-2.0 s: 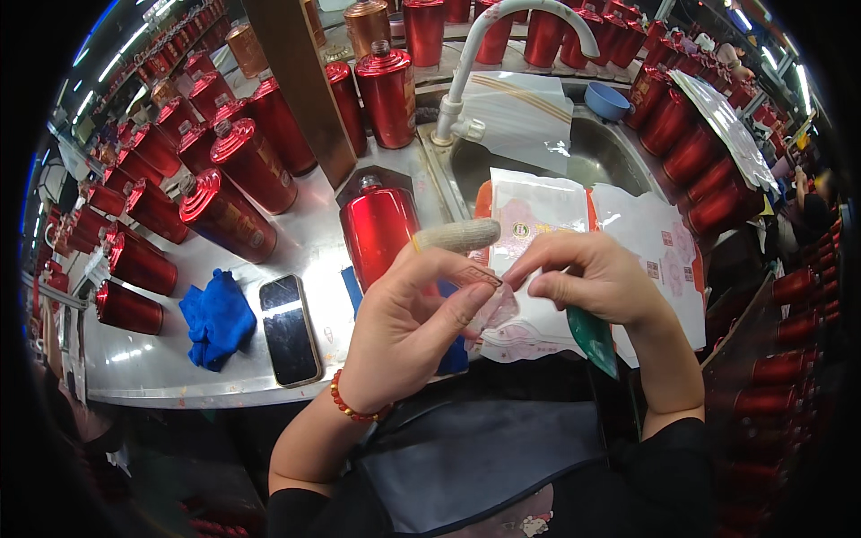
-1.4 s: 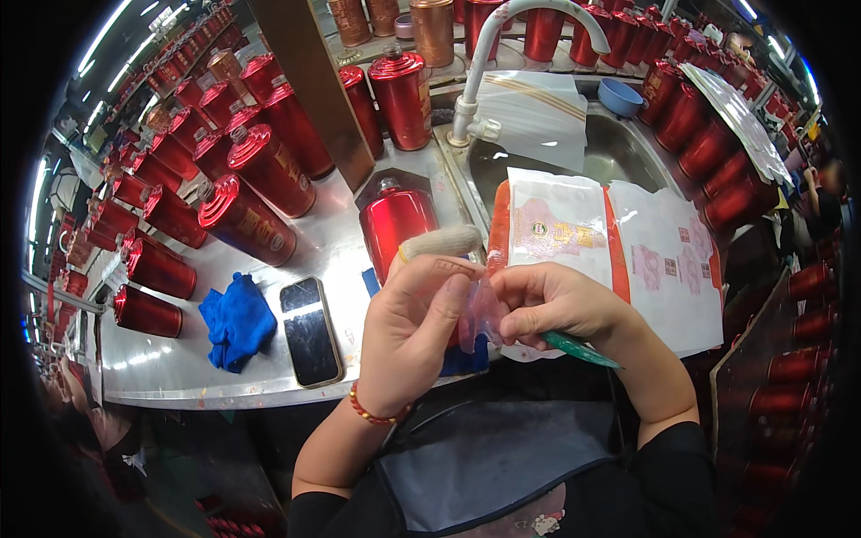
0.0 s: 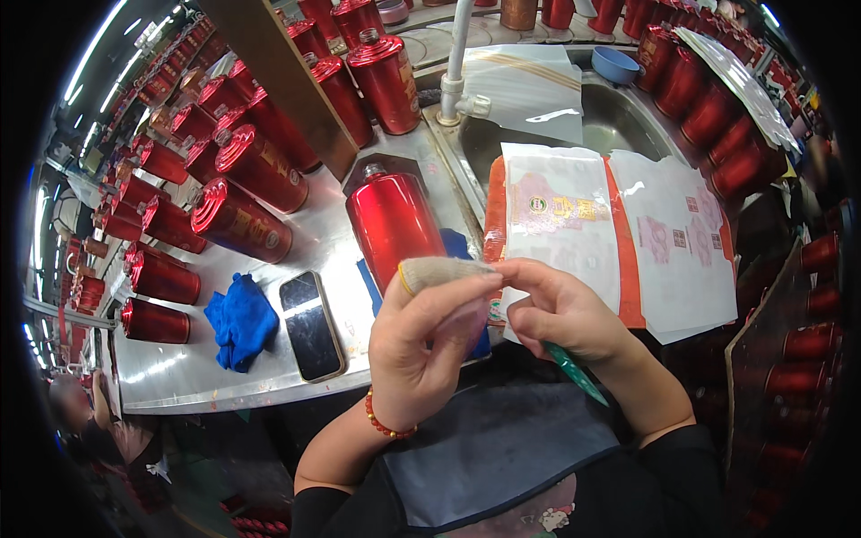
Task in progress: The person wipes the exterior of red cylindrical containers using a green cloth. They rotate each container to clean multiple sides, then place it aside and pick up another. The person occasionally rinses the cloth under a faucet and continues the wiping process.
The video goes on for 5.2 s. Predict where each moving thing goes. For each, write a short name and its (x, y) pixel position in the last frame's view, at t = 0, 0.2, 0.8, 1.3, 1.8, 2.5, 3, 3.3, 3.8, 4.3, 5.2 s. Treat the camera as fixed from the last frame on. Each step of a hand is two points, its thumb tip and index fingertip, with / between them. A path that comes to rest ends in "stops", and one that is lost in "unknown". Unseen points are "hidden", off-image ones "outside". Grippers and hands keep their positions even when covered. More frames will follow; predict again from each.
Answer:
red bottle with gold lettering: (400, 239) (400, 239) (400, 239) (392, 245) (393, 254) (379, 252) (393, 255) (397, 254) stops
green plastic squeegee: (574, 373) (572, 378) (583, 393) (622, 317) (577, 323) (467, 296) (484, 277) (532, 316) (514, 322) (521, 340) (522, 334)
clear decal with gold square emblem: (464, 320) (480, 338) (533, 340) (560, 261) (526, 280) (414, 271) (423, 255) (425, 258) (428, 262) stops
left hand: (474, 312)/(492, 279) (482, 335)/(512, 303) (505, 343)/(536, 291) (481, 343)/(455, 262) (456, 331)/(366, 250) (453, 337)/(371, 256) (433, 290)/(368, 233) unknown
right hand: (503, 325)/(477, 276) (494, 347)/(468, 305) (527, 355)/(516, 315) (595, 254)/(592, 240) (558, 270)/(538, 250) (408, 236)/(404, 231) (425, 211)/(439, 201) (459, 265)/(460, 217) (439, 275)/(445, 223) (450, 315)/(453, 234) (447, 304)/(451, 233)

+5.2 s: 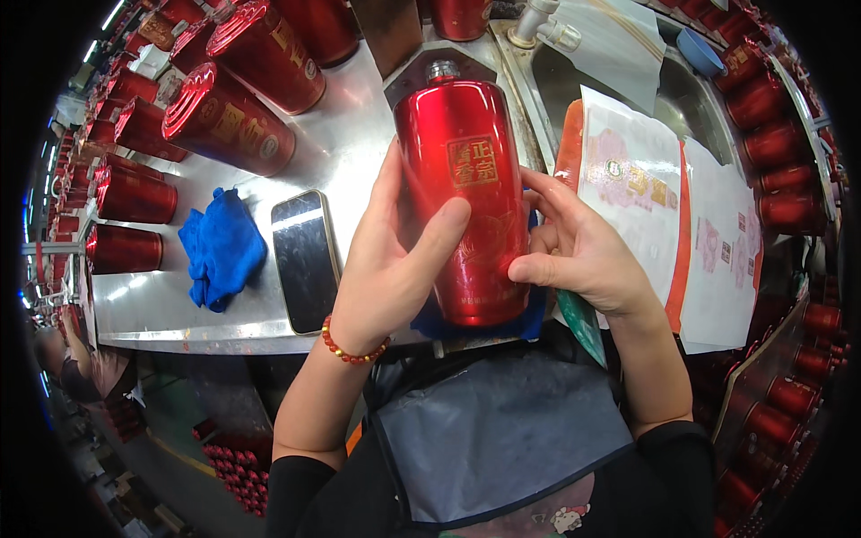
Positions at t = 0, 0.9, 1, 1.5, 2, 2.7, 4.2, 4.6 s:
green plastic squeegee: (581, 323) (580, 316) (581, 317) (594, 307) (586, 313) (583, 312) (544, 222) (537, 337)
left hand: (465, 205)/(423, 130) (464, 191)/(436, 130) (466, 192)/(440, 130) (440, 192)/(421, 135) (459, 243)/(418, 165) (457, 241)/(417, 166) (461, 240)/(417, 160) (498, 300)/(400, 163)
right hand: (506, 271)/(509, 174) (505, 254)/(506, 174) (507, 256)/(506, 174) (521, 236)/(509, 173) (513, 243)/(507, 177) (510, 242)/(507, 179) (550, 224)/(539, 186) (562, 332)/(536, 315)

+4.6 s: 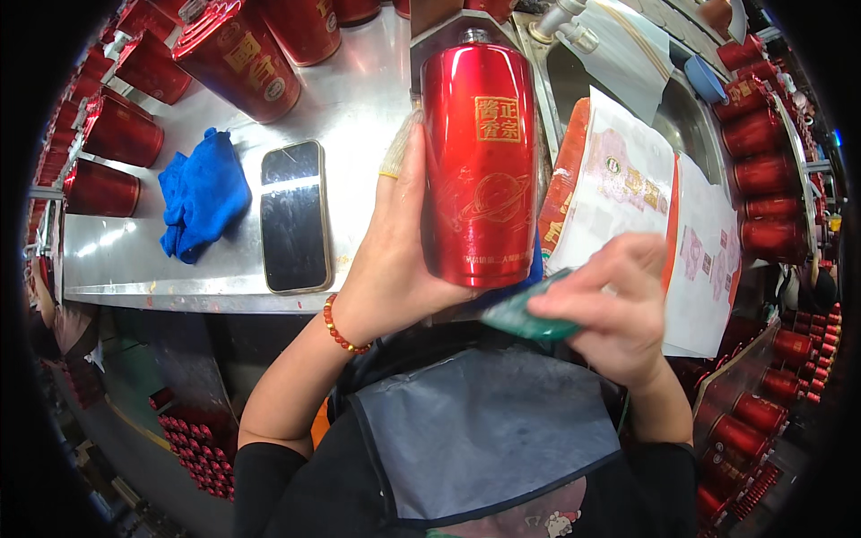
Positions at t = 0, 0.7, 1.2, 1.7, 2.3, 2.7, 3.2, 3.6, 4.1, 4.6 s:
red bottle with gold lettering: (480, 161) (495, 156) (499, 149) (494, 161) (481, 166) (480, 165) (486, 165) (482, 163) (487, 163) (465, 174)
green plastic squeegee: (533, 312) (517, 270) (472, 295) (534, 150) (597, 145) (605, 154) (516, 337) (489, 322) (703, 175) (661, 104)
clear decal with gold square emblem: (496, 172) (516, 168) (520, 167) (517, 183) (490, 184) (483, 184) (488, 182) (485, 178) hidden hidden
left hand: (490, 276)/(416, 118) (509, 255)/(437, 116) (501, 238)/(423, 126) (511, 259)/(438, 132) (485, 282)/(420, 143) (479, 283)/(426, 148) (484, 278)/(431, 139) (475, 271)/(424, 135) (496, 293)/(436, 153) (475, 285)/(402, 166)
right hand: (555, 312)/(538, 287) (550, 302)/(516, 260) (523, 291)/(478, 248) (549, 138)/(541, 105) (587, 150)/(593, 126) (592, 166)/(589, 151) (534, 346)/(514, 339) (529, 328)/(504, 310) (711, 129)/(690, 143) (653, 78)/(653, 89)

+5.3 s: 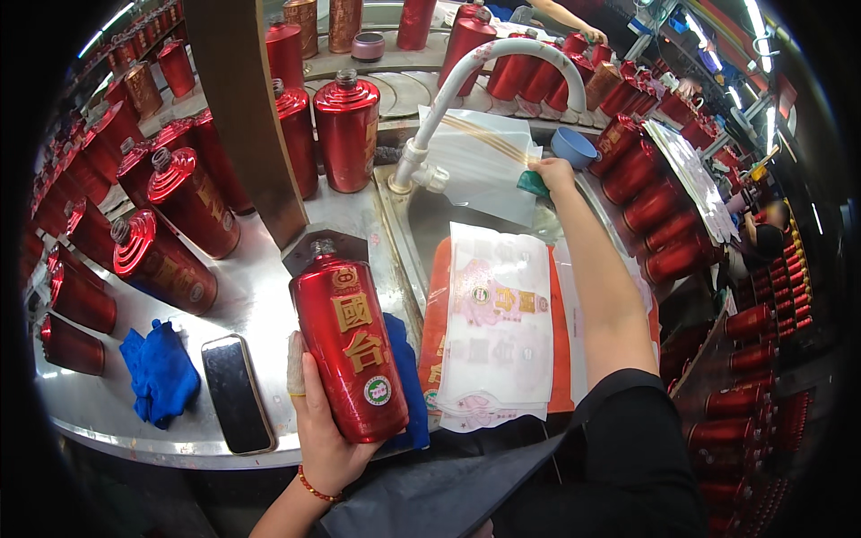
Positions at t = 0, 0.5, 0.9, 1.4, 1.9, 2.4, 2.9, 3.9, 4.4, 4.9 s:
green plastic squeegee: (533, 183) (544, 199) (563, 199) (540, 172) (526, 177) (547, 386) (612, 436) (466, 463) (467, 458) (470, 450)
thin gold decal strip: hidden hidden hidden hidden hidden hidden (472, 454) (403, 427) (401, 425) (402, 419)
left hand: (397, 424)/(302, 354) (384, 428)/(290, 362) (391, 431)/(297, 359) (390, 432)/(294, 360) (390, 431)/(294, 361) (452, 499)/(384, 367) (391, 485)/(395, 474) (383, 439)/(358, 440) (376, 433)/(354, 438) (377, 465)/(386, 453)
right hand: (524, 164)/(532, 165) (535, 180)/(531, 189) (565, 187)/(560, 195) (530, 155)/(530, 165) (525, 154)/(533, 156) (496, 342)/(487, 337) (571, 412)/(565, 411) (418, 425)/(428, 422) (417, 419)/(431, 416) (423, 414)/(440, 412)

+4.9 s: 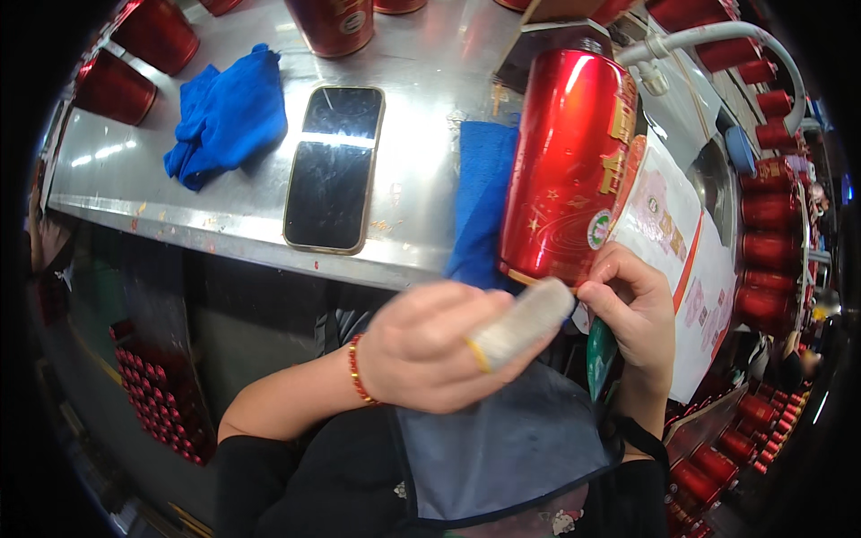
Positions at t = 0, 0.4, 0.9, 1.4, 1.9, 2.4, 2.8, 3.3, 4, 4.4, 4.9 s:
red bottle with gold lettering: (569, 167) (569, 167) (570, 167) (561, 165) (557, 166) (550, 163) (548, 166) (549, 166) (544, 165) (542, 165) (529, 159)
green plastic squeegee: (599, 355) (604, 351) (605, 357) (602, 356) (598, 353) (593, 352) (617, 367) (601, 353) (600, 352) (599, 354) (584, 349)
clear decal with gold square emblem: hidden hidden hidden hidden hidden hidden hidden (587, 182) (564, 177) (512, 170) hidden
thin gold decal strip: (541, 282) (547, 284) (551, 290) (536, 288) (535, 291) (563, 291) (545, 290) (531, 289) stops
left hand: (498, 327)/(533, 315) (486, 316)/(508, 286) (537, 272)/(555, 157) (513, 282)/(510, 156) (514, 270)/(528, 175) (504, 326)/(542, 325) (518, 271)/(568, 191) (512, 273)/(522, 163) (523, 282)/(537, 171) (496, 279)/(499, 166) (524, 288)/(494, 167)
right hand: (572, 289)/(587, 295) (576, 290)/(593, 297) (579, 292)/(592, 298) (577, 291)/(586, 294) (573, 286)/(580, 291) (566, 286)/(576, 290) (590, 298)/(600, 298) (571, 285)/(582, 288) (568, 286)/(578, 288) (569, 285)/(579, 283) (554, 287)/(563, 216)

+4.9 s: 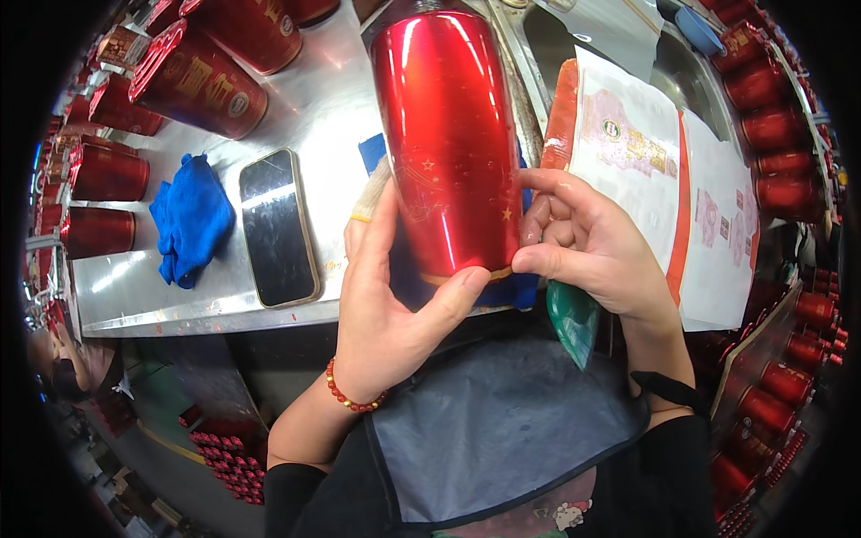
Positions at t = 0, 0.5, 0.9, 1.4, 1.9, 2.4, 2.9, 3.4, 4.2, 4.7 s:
red bottle with gold lettering: (448, 143) (434, 144) (432, 143) (430, 144) (429, 146) (432, 144) (452, 142) stops
green plastic squeegee: (573, 320) (561, 324) (559, 323) (559, 324) (560, 324) (581, 298) (576, 267) (575, 264) stops
thin gold decal strip: (487, 276) (477, 279) (476, 276) (473, 279) (473, 281) (467, 279) (477, 278) stops
left hand: (478, 279)/(406, 170) (473, 276)/(404, 180) (472, 274)/(405, 181) (465, 275)/(405, 182) (436, 328)/(464, 312) (478, 298)/(401, 179) (457, 286)/(384, 165) (463, 279)/(386, 159) stops
right hand: (514, 265)/(507, 185) (502, 269)/(497, 188) (501, 268)/(495, 187) (500, 269)/(494, 188) (500, 269)/(494, 189) (519, 225)/(503, 164) (501, 194)/(495, 121) (502, 193)/(487, 119) stops

